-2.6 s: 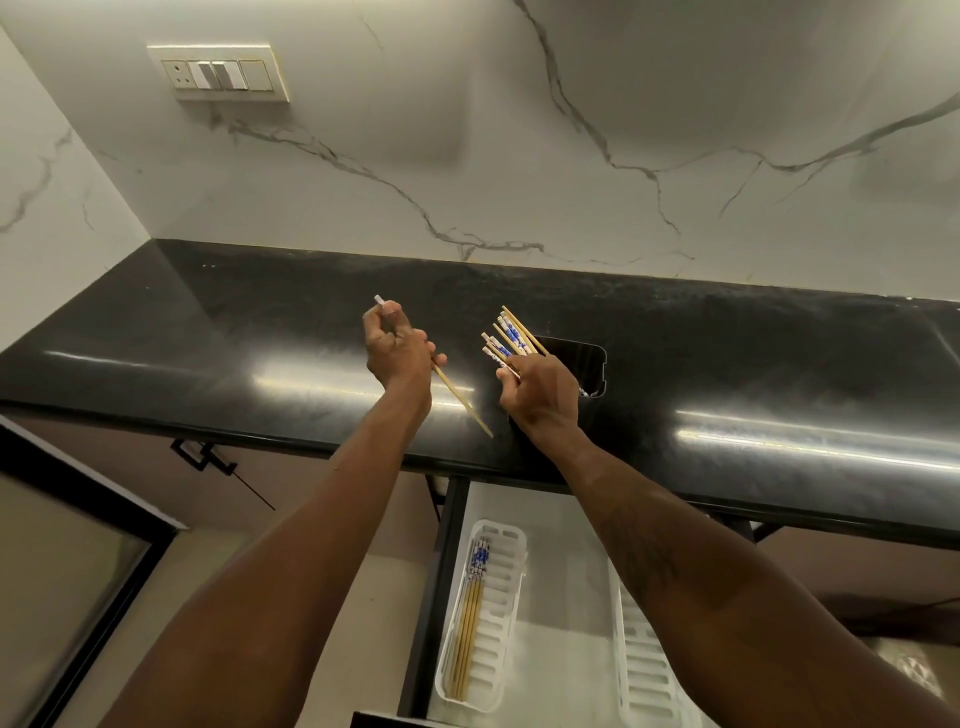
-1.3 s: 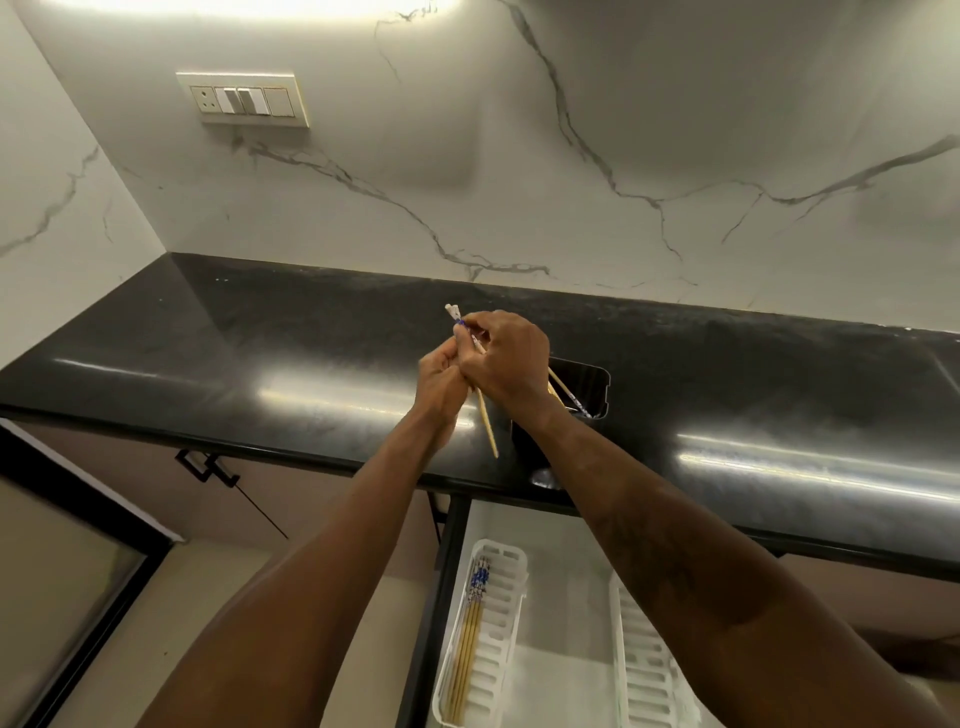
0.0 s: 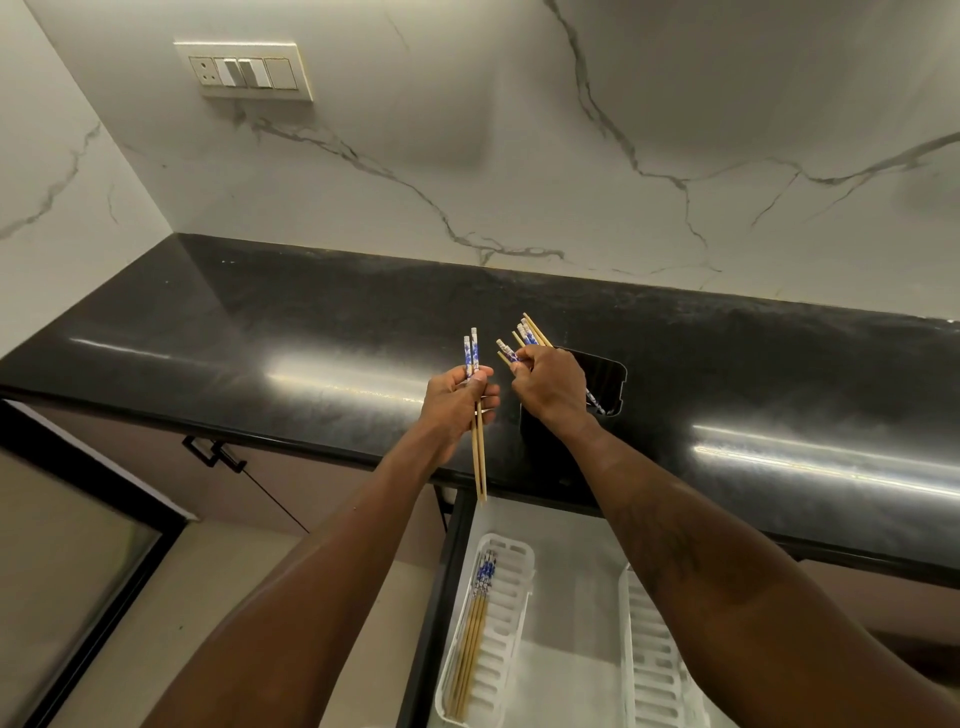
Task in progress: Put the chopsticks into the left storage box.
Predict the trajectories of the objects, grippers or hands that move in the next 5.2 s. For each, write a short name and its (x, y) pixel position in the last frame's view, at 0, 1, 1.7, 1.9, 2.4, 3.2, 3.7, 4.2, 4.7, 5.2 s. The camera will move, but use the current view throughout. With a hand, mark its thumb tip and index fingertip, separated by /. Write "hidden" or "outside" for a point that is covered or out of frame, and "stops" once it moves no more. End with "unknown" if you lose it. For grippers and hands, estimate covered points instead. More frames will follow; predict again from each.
bunch of wooden chopsticks with blue-white tops: (477, 416) (497, 375) (508, 433) (506, 455) (506, 505) (488, 610) (481, 634) (485, 636) (490, 631) (498, 592)
left hand: (483, 372)/(491, 376) (495, 328)/(506, 330) (511, 388)/(523, 389) (508, 408)/(520, 409) (507, 460)/(518, 459) (497, 592)/(503, 595) (490, 597)/(492, 607) (487, 595)/(497, 609) (498, 620)/(497, 608) (497, 639)/(504, 588)
right hand: (518, 362)/(518, 360) (497, 292)/(503, 279) (505, 359)/(512, 310) (494, 381)/(495, 339) (489, 424)/(490, 403) (497, 549)/(499, 542) (496, 576)/(505, 566) (496, 572)/(505, 567) (510, 574)/(506, 573) (532, 580)/(533, 566)

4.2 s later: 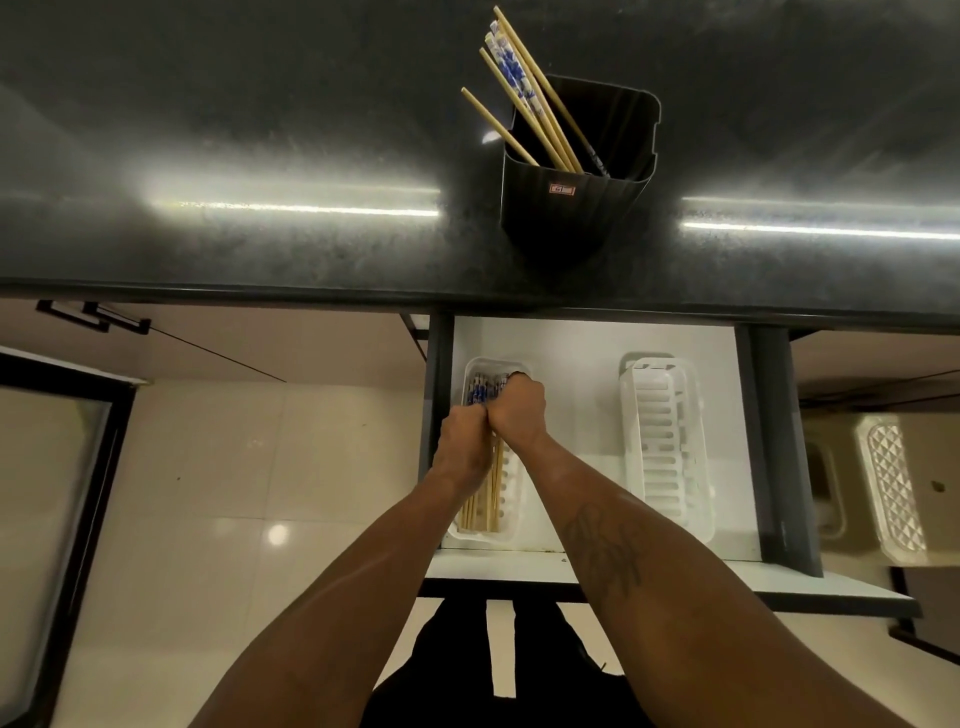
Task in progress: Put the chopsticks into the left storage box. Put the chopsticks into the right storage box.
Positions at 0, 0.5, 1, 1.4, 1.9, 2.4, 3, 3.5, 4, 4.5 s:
bunch of wooden chopsticks with blue-white tops: (487, 459) (493, 453) (494, 413) (490, 411) (484, 406) (477, 401) (485, 402) (488, 470) (487, 465) (487, 454)
left hand: (484, 422)/(497, 432) (500, 443)/(496, 430) (500, 458)/(500, 410) (504, 461)/(505, 412) (501, 465)/(509, 417) (494, 456)/(489, 410) (503, 449)/(497, 410) (498, 433)/(501, 424) (496, 436)/(502, 406) (504, 409)/(503, 397)
right hand: (491, 397)/(499, 389) (507, 397)/(502, 396) (532, 399)/(532, 385) (528, 395)/(527, 382) (515, 394)/(525, 375) (512, 396)/(521, 377) (506, 400)/(512, 386) (514, 401)/(512, 389) (508, 397)/(511, 386) (505, 375)/(517, 354)

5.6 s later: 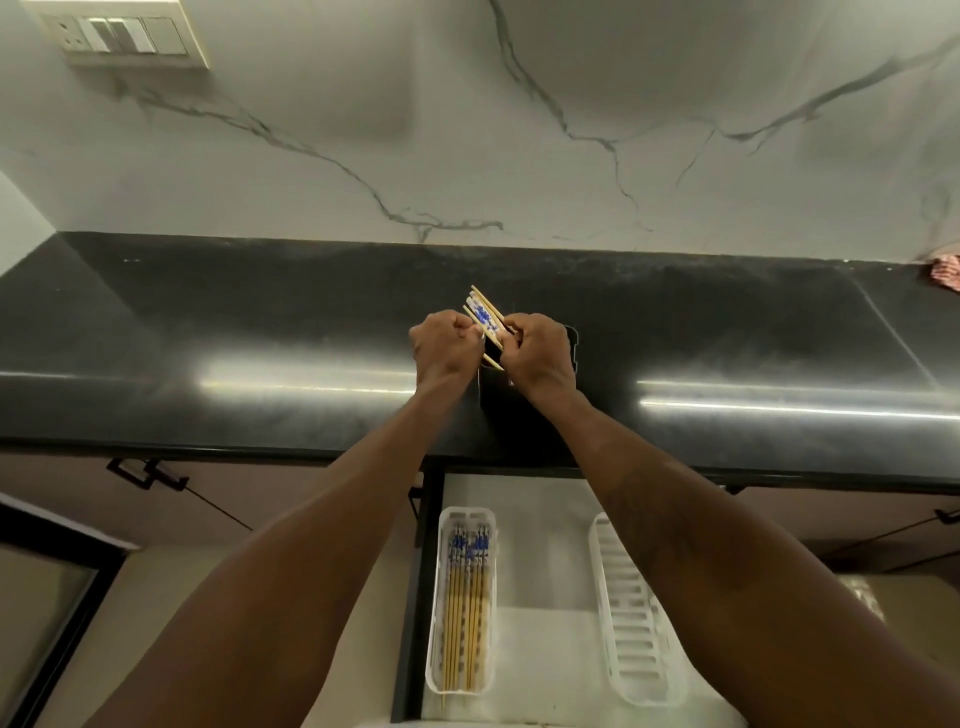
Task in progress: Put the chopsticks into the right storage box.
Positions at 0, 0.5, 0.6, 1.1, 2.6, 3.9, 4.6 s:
bunch of wooden chopsticks with blue-white tops: (490, 321) (486, 313) (487, 313) (486, 318) (518, 335) (455, 367) (467, 357)
left hand: (474, 324)/(474, 331) (478, 297)/(475, 315) (480, 299)/(479, 314) (476, 309)/(473, 304) (515, 303)/(527, 308) (457, 344)/(465, 345) (466, 334)/(474, 337)
right hand: (508, 331)/(505, 327) (491, 310)/(487, 320) (488, 309)/(485, 318) (475, 316)/(485, 317) (503, 235)/(498, 241) (473, 317)/(498, 319) (495, 286)/(497, 287)

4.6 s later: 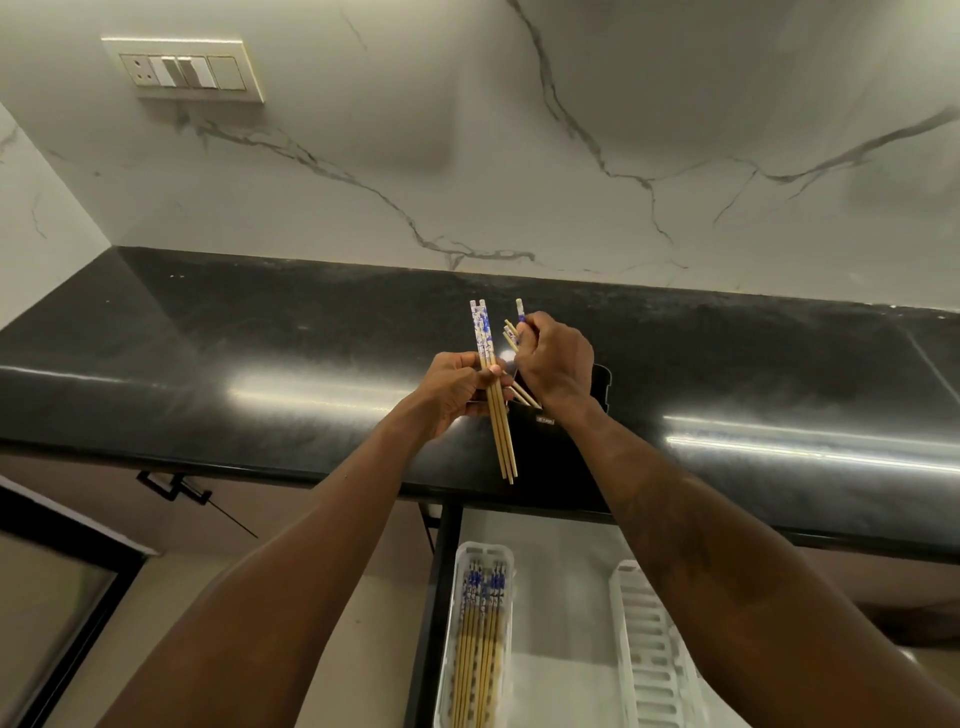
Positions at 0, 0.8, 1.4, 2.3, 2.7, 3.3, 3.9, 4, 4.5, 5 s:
bunch of wooden chopsticks with blue-white tops: (495, 393) (537, 409) (578, 497) (630, 603) (658, 659) (644, 660) (636, 671) stops
left hand: (495, 371)/(503, 374) (536, 375)/(548, 377) (585, 456)/(601, 455) (633, 568)/(641, 569) (659, 633)/(654, 637) (640, 638)/(628, 626) (627, 641)/(621, 622) (627, 641)/(619, 620) (628, 642)/(622, 623) (634, 640)/(621, 623)
right hand: (527, 324)/(528, 324) (544, 327)/(542, 332) (605, 360)/(563, 376) (628, 540)/(624, 545) (649, 597)/(649, 605) (631, 607)/(640, 607) (628, 619)/(631, 627) (630, 619)/(631, 630) (642, 635)/(639, 631) (640, 627)/(641, 628)

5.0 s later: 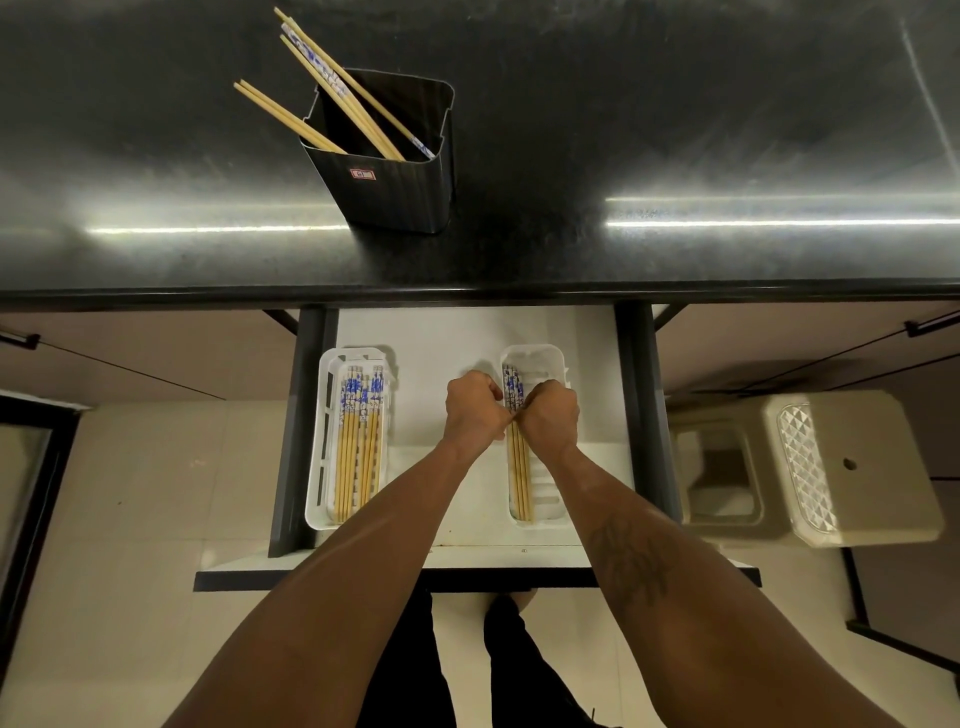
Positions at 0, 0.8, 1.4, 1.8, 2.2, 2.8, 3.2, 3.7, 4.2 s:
bunch of wooden chopsticks with blue-white tops: (343, 96) (343, 96) (330, 80) (351, 95) (349, 92) (336, 33) outside (246, 144) (283, 176)
left hand: (512, 419)/(500, 406) (462, 291)/(452, 304) (282, 85)/(289, 99) (312, 114)/(313, 100) (329, 111)/(324, 99) outside outside (167, 64)/(193, 76) (217, 105)/(235, 117)
right hand: (525, 407)/(525, 408) (463, 283)/(467, 286) (335, 73)/(333, 76) (349, 101)/(359, 120) (344, 109)/(352, 116) (306, 11)/(301, 16) (313, 25)/(309, 43) (253, 109)/(279, 83) (261, 58)/(265, 69)

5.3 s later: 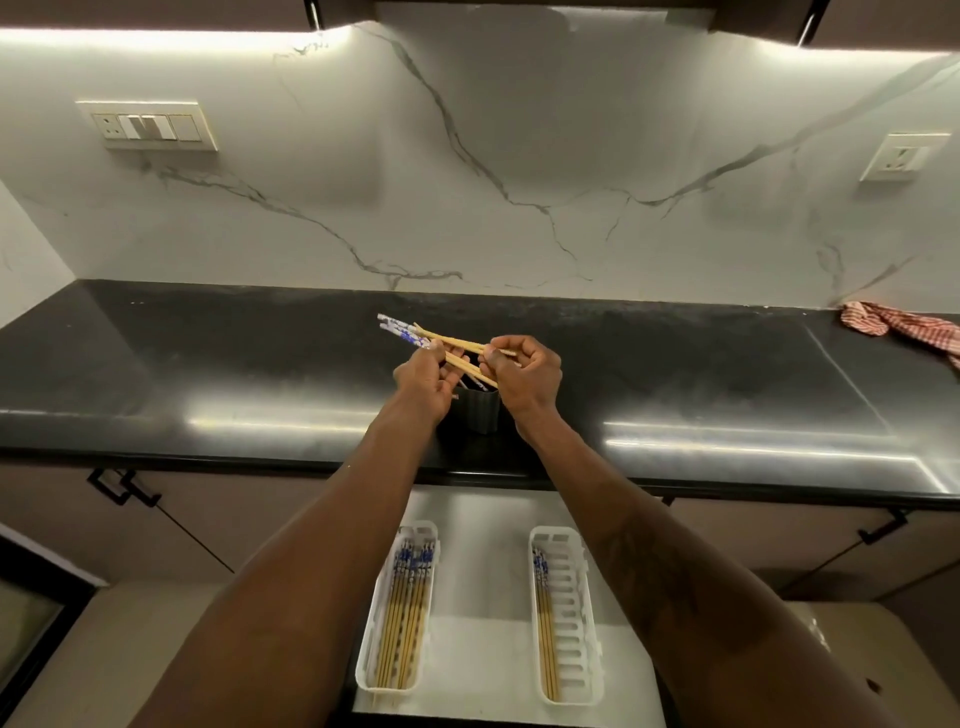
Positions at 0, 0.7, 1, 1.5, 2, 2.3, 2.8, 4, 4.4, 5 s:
bunch of wooden chopsticks with blue-white tops: (447, 354) (458, 390) (459, 420) (456, 433) (475, 444) (495, 459) (543, 512) (563, 613) (557, 619) (556, 621)
left hand: (445, 348)/(451, 346) (449, 362)/(460, 362) (462, 395)/(473, 399) (458, 400)/(471, 404) (480, 410)/(492, 411) (500, 423)/(511, 425) (544, 484)/(553, 490) (533, 583)/(541, 589) stops
right hand: (490, 357)/(492, 349) (473, 379)/(477, 388) (473, 350)/(488, 317) (464, 372)/(464, 343) (472, 376)/(473, 357) (488, 391)/(492, 372) (531, 456)/(535, 439) (556, 567)/(560, 562) (559, 569)/(555, 571) unknown

